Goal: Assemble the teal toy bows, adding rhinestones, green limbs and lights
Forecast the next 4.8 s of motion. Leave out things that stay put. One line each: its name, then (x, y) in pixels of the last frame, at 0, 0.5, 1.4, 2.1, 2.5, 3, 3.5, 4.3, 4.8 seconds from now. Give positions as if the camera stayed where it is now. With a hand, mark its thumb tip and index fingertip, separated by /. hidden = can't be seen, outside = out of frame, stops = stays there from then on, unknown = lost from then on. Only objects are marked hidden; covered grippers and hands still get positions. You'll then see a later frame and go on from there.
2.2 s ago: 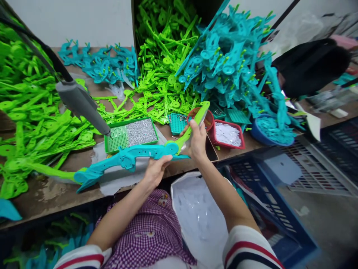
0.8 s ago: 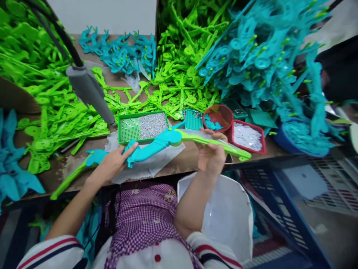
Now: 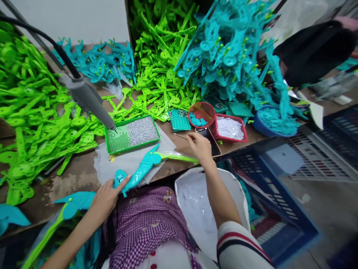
teal toy bow with green limbs: (120, 181) (125, 169) (123, 169) (123, 169) (123, 169) (123, 168) stops
small black-handled hammer: (54, 167) (54, 167) (37, 168) (59, 195) (145, 178) (185, 172) (183, 173) (192, 174) (149, 181)
left hand: (110, 193)/(127, 180) (115, 180)/(124, 165) (13, 175)/(11, 174) (9, 230)/(31, 197) (137, 188)/(152, 184) (148, 167)/(149, 154) (149, 166)/(149, 155) (148, 167)/(149, 155) (112, 177)/(111, 167)
right hand: (187, 138)/(185, 138) (157, 165)/(155, 155) (127, 194)/(122, 195) (89, 222)/(80, 211) (156, 191)/(153, 195) (178, 179)/(177, 184) (179, 179)/(181, 188) (193, 180)/(193, 191) (150, 194)/(152, 192)

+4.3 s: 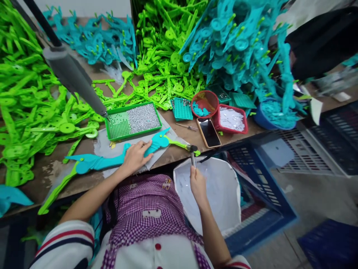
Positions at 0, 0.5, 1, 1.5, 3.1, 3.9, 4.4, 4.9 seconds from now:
teal toy bow with green limbs: (126, 153) (128, 153) (132, 151) (131, 152) (121, 148) (123, 139) (117, 134) (122, 132)
small black-handled hammer: (194, 161) (146, 168) (100, 174) (78, 184) (42, 138) stops
left hand: (150, 153)/(151, 142) (114, 161)/(113, 151) (62, 188)/(61, 181) (62, 188)/(64, 181) (79, 169)/(70, 151) (79, 161)/(82, 153) (66, 141)/(67, 153) unknown
right hand: (195, 167)/(193, 177) (153, 178)/(154, 177) (109, 175)/(115, 176) (85, 182)/(96, 179) (136, 143)/(131, 138) (138, 140)/(134, 134) (157, 139)/(154, 132) (159, 123)/(156, 120)

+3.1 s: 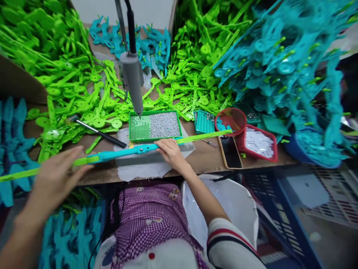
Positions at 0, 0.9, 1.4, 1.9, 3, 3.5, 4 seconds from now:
teal toy bow with green limbs: (140, 150) (142, 142) (138, 136) (144, 134) (148, 145) (150, 148) (151, 151)
left hand: (101, 163)/(97, 145) (101, 155)/(104, 148) (93, 135)/(92, 145) unknown
right hand: (155, 149)/(151, 142) (158, 146)/(154, 139) (178, 148)/(176, 141) (182, 133)/(178, 129) (146, 146)/(145, 143) (165, 152)/(162, 139) (215, 153)/(213, 146)

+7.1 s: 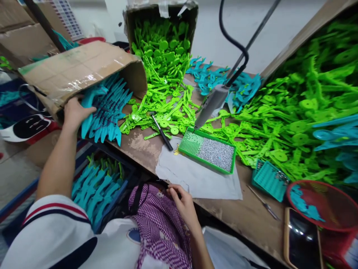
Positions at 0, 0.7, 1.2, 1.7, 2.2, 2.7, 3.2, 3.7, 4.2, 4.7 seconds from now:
teal bow shell with wired lights: (89, 101) (180, 143) (205, 169) (232, 158) (216, 144) (219, 148) (219, 151) (219, 148) stops
small teal ridged tray: (270, 180) (270, 180) (270, 180) (270, 180) (270, 180) (271, 184) (264, 182) (263, 178) (267, 179) (267, 179)
left hand: (98, 106)/(85, 97) (167, 168)/(173, 155) (194, 194)/(198, 178) (221, 188)/(223, 175) (213, 167)/(211, 157) (213, 171)/(210, 160) (214, 172)/(212, 160) stops
right hand: (171, 187)/(166, 187) (192, 154)/(193, 142) (218, 196)/(218, 196) (255, 183)/(257, 187) (247, 178)/(247, 177) (254, 195)/(248, 186) (283, 182)/(277, 179) (273, 180)/(268, 177) (214, 166)/(211, 168) (219, 171)/(215, 165)

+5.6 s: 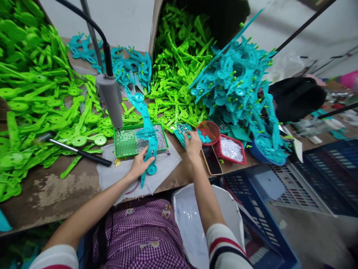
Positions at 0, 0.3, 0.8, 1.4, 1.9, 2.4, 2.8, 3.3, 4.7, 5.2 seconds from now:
teal bow shell with wired lights: (148, 134) (148, 133) (148, 134) (147, 134) (148, 143) (207, 185) (150, 186) (134, 178) (115, 185) (128, 172)
left hand: (154, 157)/(150, 145) (154, 158)/(150, 145) (156, 157)/(151, 145) (153, 157)/(149, 145) (163, 174)/(156, 158) (189, 242)/(207, 234) (129, 187)/(137, 173) (112, 181)/(120, 168) (100, 183)/(107, 171) (108, 179)/(112, 164)
right hand: (184, 136)/(183, 134) (185, 135)/(183, 135) (153, 155)/(146, 153) (156, 166)/(149, 153) (172, 174)/(174, 176) (230, 211)/(247, 217) (175, 186)/(181, 184) (173, 157)/(175, 160) (180, 185)/(180, 183) (166, 182)/(163, 182)

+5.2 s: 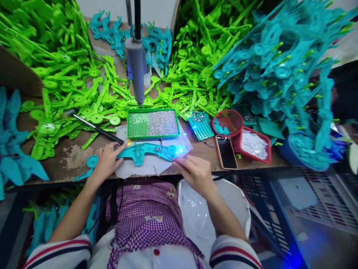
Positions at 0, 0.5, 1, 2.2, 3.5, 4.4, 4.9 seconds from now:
left hand: (121, 156)/(125, 144) (159, 155)/(161, 153) (160, 161)/(164, 161) (154, 174)/(163, 166) (136, 173)/(137, 170) (126, 163)/(126, 161) (131, 161)/(131, 163)
right hand: (173, 163)/(171, 164) (162, 172)/(160, 169) (164, 159)/(160, 160) (186, 153)/(184, 156) (162, 178)/(158, 165) (150, 153)/(149, 154) (152, 159)/(150, 160)

